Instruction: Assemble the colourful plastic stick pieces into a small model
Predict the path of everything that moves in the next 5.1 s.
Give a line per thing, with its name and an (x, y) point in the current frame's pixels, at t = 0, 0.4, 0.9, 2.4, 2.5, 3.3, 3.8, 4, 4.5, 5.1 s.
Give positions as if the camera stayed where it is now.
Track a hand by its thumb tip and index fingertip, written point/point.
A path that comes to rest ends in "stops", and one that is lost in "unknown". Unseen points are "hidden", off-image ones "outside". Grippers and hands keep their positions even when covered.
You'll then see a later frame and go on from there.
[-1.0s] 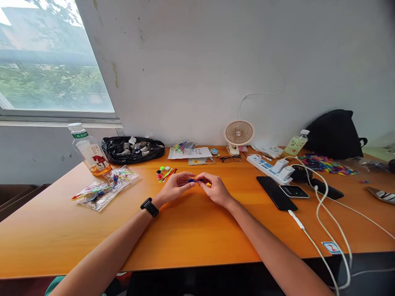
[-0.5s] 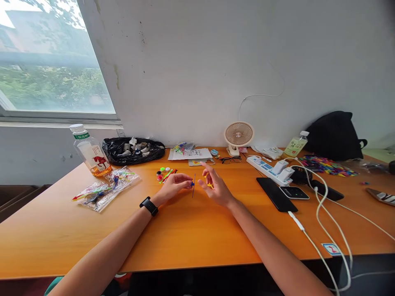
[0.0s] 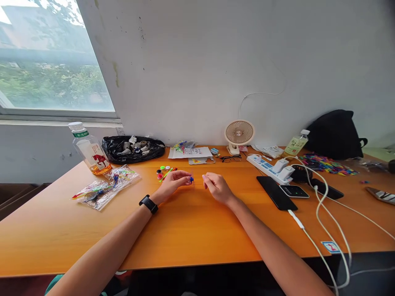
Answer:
blue stick with round connector: (191, 179) (192, 180) (193, 180) (197, 184) (197, 185) (204, 176) (202, 174) stops
yellow stick with round connector: (209, 183) (208, 182) (204, 179) (191, 183) (186, 183) (210, 175) (209, 177) hidden hidden hidden
green round connector: (162, 168) (162, 168) (162, 168) (162, 168) (162, 168) (162, 168) (162, 168) (162, 168) (162, 168) (165, 158)
lime green stick: (168, 173) (168, 173) (168, 173) (168, 173) (168, 173) (170, 164) hidden hidden hidden (158, 161)
left hand: (191, 177)/(192, 176) (191, 178)/(191, 177) (190, 175)/(190, 179) (193, 188)/(196, 184) (191, 184)/(193, 181) (166, 166)/(167, 167) (160, 166)/(163, 167) (164, 167)/(164, 168) (166, 168)/(165, 168) (168, 160)/(164, 160)
right hand: (204, 176)/(208, 189) (208, 172)/(210, 178) (205, 182)/(202, 181) (200, 186)/(197, 182) (200, 186)/(197, 185) (206, 175)/(207, 176) (204, 177)/(205, 179) (203, 178)/(204, 180) (202, 179)/(203, 181) (202, 176)/(201, 176)

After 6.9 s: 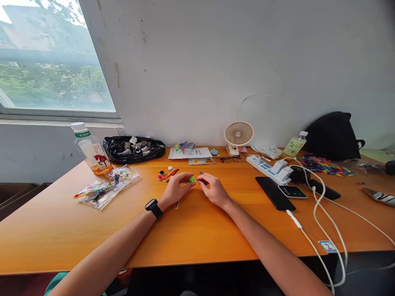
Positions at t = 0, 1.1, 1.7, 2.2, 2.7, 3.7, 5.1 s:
green round connector: (192, 179) (192, 183) (192, 180) (192, 178) (195, 180) (210, 178) hidden
lime green stick: (196, 179) (194, 182) (195, 179) (192, 174) (196, 180) (207, 176) (204, 174)
left hand: (195, 183)/(195, 176) (195, 185)/(193, 183) (195, 183)/(196, 180) (192, 177)/(192, 177) (194, 180)/(193, 178) (171, 174)/(171, 174) (164, 177)/(155, 181)
right hand: (199, 181)/(196, 182) (199, 182)/(195, 184) (200, 179)/(197, 179) (203, 175)/(204, 190) (196, 182)/(195, 181) (206, 181)/(206, 176) (207, 174)/(206, 170)

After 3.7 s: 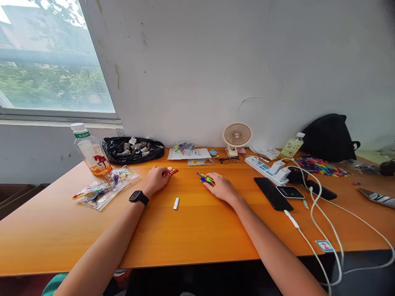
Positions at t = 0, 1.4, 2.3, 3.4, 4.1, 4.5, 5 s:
red round connector: hidden hidden (183, 184) (192, 180) (190, 182) stops
red stick: (172, 171) (166, 177) (190, 180) stops
left hand: (170, 175)/(170, 176) (163, 178)/(154, 182) (190, 186)/(184, 190) (194, 182)/(194, 177) (191, 177)/(194, 181) (192, 179)/(192, 178) (190, 176)/(190, 175)
right hand: (205, 182)/(205, 178) (206, 175)/(205, 171) (196, 179)/(196, 181) (197, 181)/(195, 182) (198, 180)/(195, 181) (204, 174)/(199, 170) (204, 172)/(201, 183)

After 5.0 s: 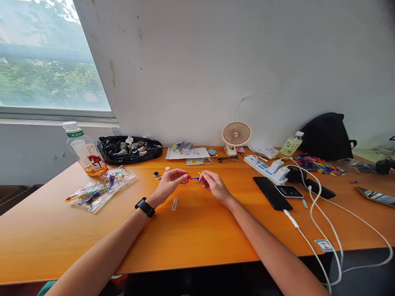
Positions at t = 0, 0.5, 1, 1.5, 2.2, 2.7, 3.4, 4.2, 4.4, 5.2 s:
red round connector: (188, 178) (188, 178) (192, 181) (192, 189) (198, 184) (203, 180) stops
red stick: (192, 178) (190, 179) (195, 178) (189, 191) (194, 184) (199, 178) stops
black round connector: (156, 173) (156, 173) (156, 173) (157, 172) (159, 169) (160, 170) hidden hidden hidden (179, 183)
white stick: (166, 175) (166, 175) (166, 175) (166, 175) (171, 168) (174, 177) stops
small white flat strip: (175, 204) (175, 204) (175, 204) (175, 204) (175, 204) (181, 205) (190, 194) (191, 189) (190, 187) (175, 168)
left hand: (188, 176)/(189, 175) (189, 177)/(188, 176) (193, 184)/(193, 183) (165, 178)/(166, 171) (165, 168)/(167, 167) (167, 168)/(168, 169) (192, 196)/(191, 196) (190, 186)/(189, 189) (190, 183)/(189, 186) (171, 170)/(173, 169)
right hand: (203, 172)/(200, 182) (203, 172)/(201, 182) (193, 183)/(191, 181) (193, 193)/(185, 183) (198, 187)/(189, 180) (181, 206)/(182, 207) (194, 194)/(192, 194) (195, 188)/(193, 187) (196, 186)/(192, 187) (194, 185)/(193, 187)

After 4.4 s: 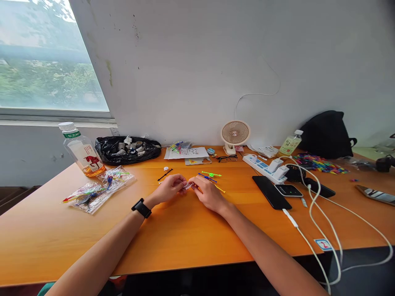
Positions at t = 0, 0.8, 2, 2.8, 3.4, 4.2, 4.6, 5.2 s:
black stick: (165, 175) (165, 175) (165, 175) (165, 175) (175, 173) (180, 181) (179, 182) (179, 184)
small white flat strip: (188, 187) (173, 168) (144, 163) stops
left hand: (188, 183)/(187, 186) (169, 170)/(172, 169) (167, 172)/(170, 172) (165, 174)/(165, 175) (175, 175)/(176, 175) (181, 185)/(181, 184) (182, 185)/(180, 187) (181, 184)/(181, 182)
right hand: (194, 186)/(190, 187) (192, 185)/(191, 187) (225, 234)/(207, 215) (190, 193)/(190, 194) (193, 188)/(193, 188) (195, 186)/(195, 186) (195, 187)/(194, 185) (192, 185)/(189, 179)

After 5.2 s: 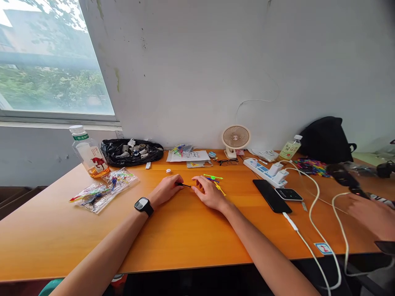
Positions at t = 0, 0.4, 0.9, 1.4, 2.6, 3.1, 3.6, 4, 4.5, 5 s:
black round connector: (178, 183) (183, 180) (189, 181) (190, 179) (172, 165) (187, 179) (193, 186) (202, 183) (201, 183) (208, 181)
black stick: (184, 185) (185, 182) (191, 182) (192, 180) (175, 165) (188, 178) (191, 186) (201, 183) (198, 183) (206, 180)
white stick: (175, 178) (175, 178) (175, 178) (175, 178) (175, 178) (175, 178) (175, 178) (175, 178) (174, 179) (184, 177)
left hand: (184, 186)/(183, 185) (188, 185)/(185, 178) (190, 186)/(189, 179) (190, 184)/(190, 179) (170, 164)/(171, 167) (184, 175)/(184, 176) (178, 176)/(178, 173) (176, 179)/(175, 176) (172, 179)/(172, 181) (182, 180)/(181, 183)
right hand: (194, 187)/(192, 182) (192, 186)/(188, 179) (191, 186)/(191, 179) (199, 175)/(196, 175) (205, 172)/(199, 173) (194, 182)/(192, 178) (196, 187)/(197, 191) (207, 183)/(209, 183) (205, 182)/(203, 180) (202, 182)/(201, 178)

